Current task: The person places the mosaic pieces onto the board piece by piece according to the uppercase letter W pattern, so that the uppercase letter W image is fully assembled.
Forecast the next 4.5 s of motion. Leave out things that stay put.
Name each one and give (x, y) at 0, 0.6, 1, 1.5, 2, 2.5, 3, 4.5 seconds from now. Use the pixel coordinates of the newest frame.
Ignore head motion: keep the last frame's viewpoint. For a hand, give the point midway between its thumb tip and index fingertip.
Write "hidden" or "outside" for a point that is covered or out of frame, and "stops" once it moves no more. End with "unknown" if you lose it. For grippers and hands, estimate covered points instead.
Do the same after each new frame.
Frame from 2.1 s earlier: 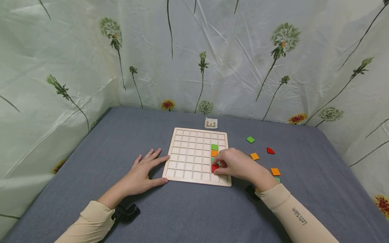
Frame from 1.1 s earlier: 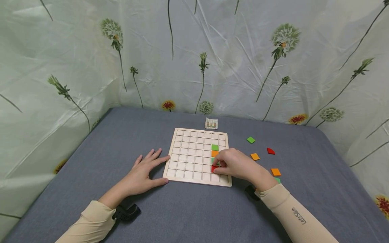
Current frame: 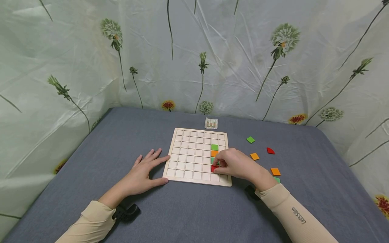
green square tile: (278, 180) (278, 180) (278, 180) (278, 180) (276, 181) (277, 181) (276, 176) (209, 166)
right hand: (212, 172) (240, 163) (263, 173) (276, 186) (277, 185) (278, 186) (278, 180) (210, 171)

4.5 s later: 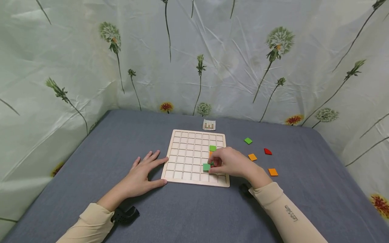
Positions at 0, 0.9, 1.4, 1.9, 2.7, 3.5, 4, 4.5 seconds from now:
right hand: (208, 171) (206, 173) (206, 173) (206, 173) (206, 172) (246, 161) (255, 160) (253, 160)

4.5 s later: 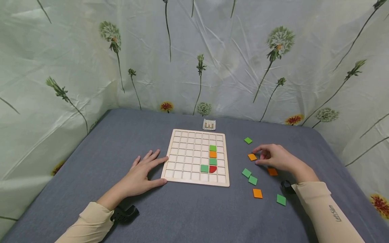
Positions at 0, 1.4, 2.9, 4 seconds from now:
orange square tile: (252, 157) (245, 155) (199, 163) (196, 167)
right hand: (253, 160) (246, 159) (201, 167) (197, 170)

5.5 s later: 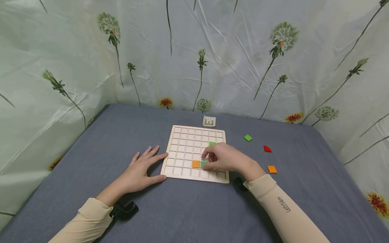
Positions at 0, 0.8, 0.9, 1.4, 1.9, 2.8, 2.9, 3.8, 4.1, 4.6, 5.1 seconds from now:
green square tile: hidden (246, 169) (246, 169) (246, 170) (246, 166) (245, 164) (244, 163) (212, 155) (204, 156) (198, 156) (197, 156)
right hand: (202, 166) (241, 168) (243, 170) (245, 172) (245, 170) (247, 169) (246, 168) (213, 160) (204, 160) (198, 160) (197, 159)

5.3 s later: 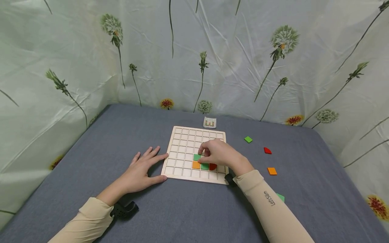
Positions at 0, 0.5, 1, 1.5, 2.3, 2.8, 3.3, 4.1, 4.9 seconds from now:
right hand: (197, 160) (197, 160) (196, 160) (202, 160) (252, 159) (271, 171) stops

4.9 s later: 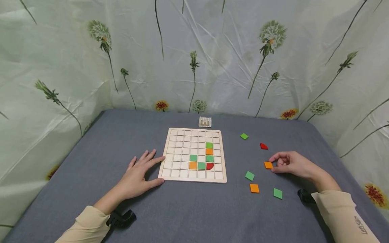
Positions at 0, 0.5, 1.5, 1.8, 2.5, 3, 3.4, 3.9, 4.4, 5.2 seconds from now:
orange square tile: (268, 165) (261, 158) (215, 145) (206, 144) (195, 149) stops
right hand: (270, 167) (263, 161) (216, 148) (206, 147) (195, 152) (195, 153) (194, 153) (194, 153) (194, 154) (218, 151)

